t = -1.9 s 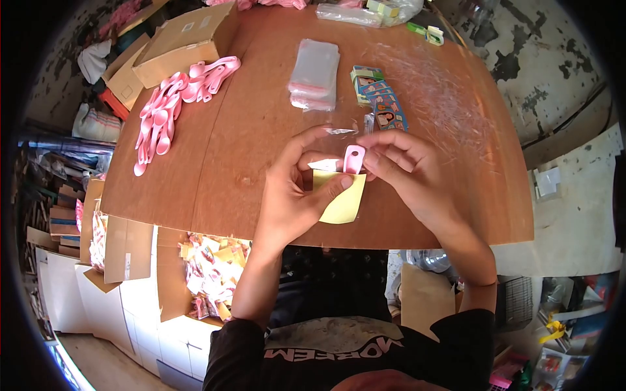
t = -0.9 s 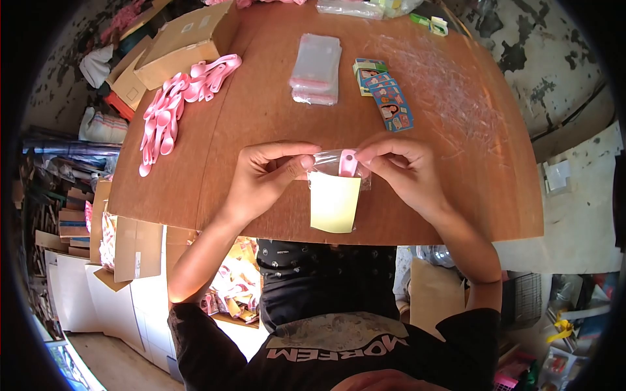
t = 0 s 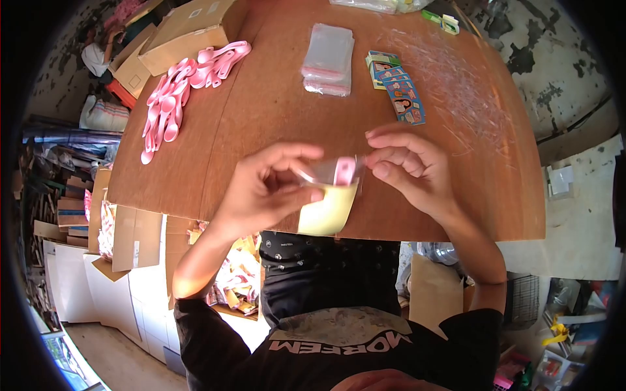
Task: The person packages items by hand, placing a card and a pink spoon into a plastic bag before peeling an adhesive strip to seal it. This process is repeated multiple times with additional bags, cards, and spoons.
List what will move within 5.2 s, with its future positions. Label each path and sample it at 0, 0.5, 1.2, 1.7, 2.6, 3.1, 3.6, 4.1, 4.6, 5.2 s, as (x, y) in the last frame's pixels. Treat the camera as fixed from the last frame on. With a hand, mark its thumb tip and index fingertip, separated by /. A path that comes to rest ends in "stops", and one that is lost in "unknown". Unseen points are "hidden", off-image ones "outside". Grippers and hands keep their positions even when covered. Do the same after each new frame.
clear plastic bag: (328, 54) (328, 54) (318, 54) (278, 139) (268, 153) (259, 154) (273, 151) (275, 148) (269, 160) (265, 161)
blue picture card with yellow back: (407, 106) (407, 106) (407, 106) (405, 106) (393, 169) (345, 186) (343, 191) (346, 185) (348, 188) (334, 189)
left hand: (315, 201)/(317, 158) (247, 263)/(249, 245) (276, 105)/(285, 106) (295, 150)/(306, 133) (293, 157)/(283, 133) (291, 160)/(273, 137) (313, 167)/(294, 136) (309, 168)/(291, 138) (286, 167)/(269, 145) (294, 168)/(276, 148)
right hand: (379, 165)/(374, 145) (373, 98)/(369, 92) (329, 75)/(328, 73) (399, 98)/(407, 89) (411, 164)/(413, 151) (364, 178)/(363, 166) (350, 182)/(351, 166) (354, 184)/(366, 153) (365, 190)/(380, 171) (354, 192)/(364, 177)

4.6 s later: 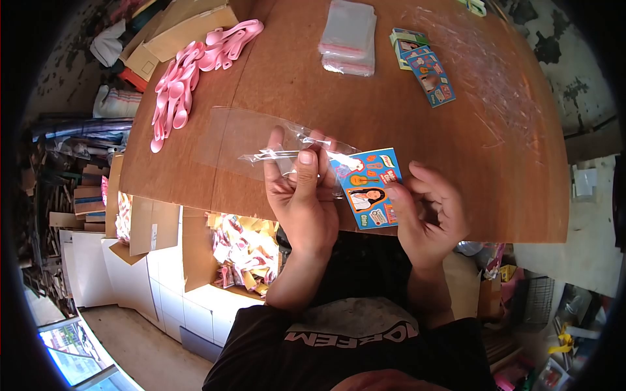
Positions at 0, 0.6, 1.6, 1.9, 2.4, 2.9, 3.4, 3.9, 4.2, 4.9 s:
clear plastic bag: (282, 152) (277, 153) (316, 162) (307, 165) (319, 155) (311, 178) (299, 180) (308, 179) (309, 183) (319, 179)
blue picture card with yellow back: (373, 189) (357, 188) (347, 197) (334, 182) (325, 155) (318, 178) (303, 175) (305, 174) (302, 176) (304, 169)
left hand: (302, 158)/(283, 132) (310, 160)/(291, 136) (337, 170)/(300, 131) (306, 162)/(273, 133) (346, 179)/(345, 150) (280, 163)/(274, 130) (275, 161)/(267, 132) (273, 158)/(274, 129) (274, 165)/(264, 131) (308, 174)/(311, 141)
right hand: (392, 188)/(410, 168) (379, 189)/(392, 174) (366, 190)/(384, 155) (372, 195)/(386, 149) (365, 181)/(380, 150) (368, 192)/(374, 168) (359, 201)/(363, 170) (356, 198)/(357, 170) stops

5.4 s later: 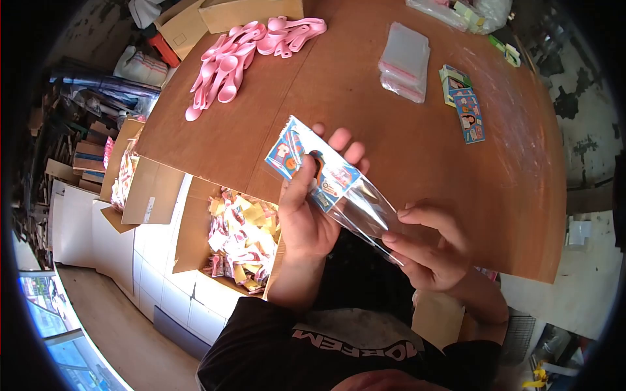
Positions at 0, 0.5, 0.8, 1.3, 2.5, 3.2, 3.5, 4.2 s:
clear plastic bag: (337, 191) (281, 164) (292, 162) (316, 171) (378, 162) (508, 160) (497, 122) (452, 189)
blue picture card with yellow back: (312, 164) (258, 153) (259, 149) (289, 153) (354, 143) (481, 150) (469, 121) (435, 221)
pink plastic spoon: hidden hidden (292, 21) hidden (409, 178) (515, 155) (478, 113) (438, 198)
left hand: (300, 159)/(316, 128) (244, 149)/(257, 124) (242, 143)/(254, 118) (276, 144)/(291, 126) (359, 140)/(360, 115) (398, 153)/(398, 134) (402, 203)/(393, 122) (454, 153)/(460, 156)
right hand: (397, 244)/(391, 235) (321, 27)/(321, 13) (315, 24)/(315, 20) (320, 6)/outside (441, 217)/(446, 197) (540, 173)/(550, 160) (518, 132)/(519, 117) (481, 152)/(480, 140)

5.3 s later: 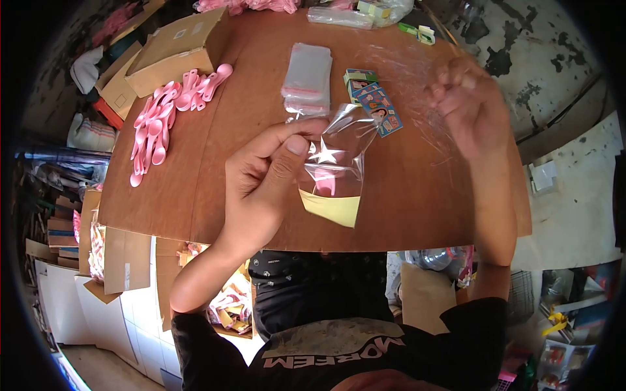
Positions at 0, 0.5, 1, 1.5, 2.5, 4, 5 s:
clear plastic bag: (335, 166) (340, 154) (327, 135) (320, 164) (331, 179) (325, 185) hidden
blue picture card with yellow back: (330, 207) (330, 186) (326, 151) (321, 184) (331, 194) (326, 198) hidden
pink plastic spoon: (326, 183) (326, 160) (329, 133) (314, 146) (325, 159) (324, 164) hidden
left hand: (304, 144)/(326, 132) (316, 125)/(327, 111) (296, 122)/(293, 86) (317, 151)/(307, 122) (307, 158)/(315, 145) (304, 172)/(303, 139) (312, 266)/(319, 260)
right hand: (469, 80)/(458, 81) (441, 84)/(442, 79) (346, 116)/(348, 110) (342, 147)/(337, 136) (357, 154)/(349, 144) (349, 182)/(346, 163) (330, 116)/(326, 110)

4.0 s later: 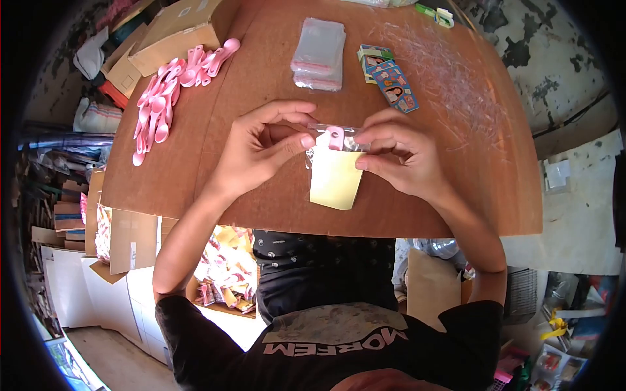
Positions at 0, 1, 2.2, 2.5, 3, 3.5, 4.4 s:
clear plastic bag: (319, 49) (319, 49) (315, 48) (313, 48) (309, 46) (292, 134) (284, 140)
blue picture card with yellow back: (396, 90) (396, 90) (396, 90) (396, 90) (396, 90) (393, 84) (386, 145)
left hand: (312, 149)/(312, 113) (318, 250)/(325, 243) (280, 84)/(284, 66) (294, 60)/(288, 47) (288, 35)/(287, 38) (287, 111)/(302, 102) (283, 137)/(269, 113)
right hand: (361, 162)/(359, 141) (343, 91)/(338, 84) (322, 48)/(322, 47) (319, 43)/(318, 44) (330, 28)/(328, 25) (383, 95)/(391, 82) (411, 141)/(413, 125)

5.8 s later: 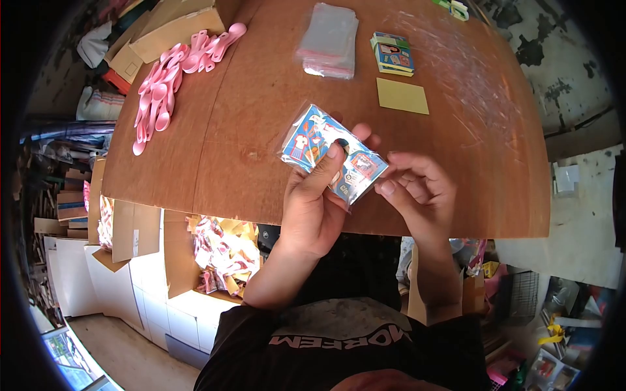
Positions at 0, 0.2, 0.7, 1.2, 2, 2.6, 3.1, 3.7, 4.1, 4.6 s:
clear plastic bag: (328, 154) (338, 161) (325, 166) (323, 178) (203, 182) (182, 195) (204, 187) (244, 164) (231, 158) (228, 150)
blue picture card with yellow back: (335, 154) (331, 155) (340, 176) (308, 173) (174, 184) (163, 192) (179, 182) (215, 155) (201, 156) (203, 148)
pink plastic spoon: hidden hidden hidden hidden hidden (202, 42) (303, 43) (310, 37) (313, 46) (314, 153)
left hand: (334, 146)/(339, 121) (355, 160)/(357, 131) (322, 159)/(315, 116) (316, 166)/(318, 130) (175, 176)/(183, 146) (161, 190)/(166, 163) (177, 180)/(182, 150) (206, 150)/(211, 122) (194, 148)/(195, 122) (197, 141)/(199, 116)
right hand: (384, 186)/(389, 156) (379, 184)/(386, 157) (382, 185)/(392, 146) (350, 181)/(359, 155) (257, 131)/(236, 127) (217, 40)/(212, 36) (312, 25)/(307, 22) (337, 39)/(330, 34) (347, 51)/(341, 40) (354, 159)/(347, 145)

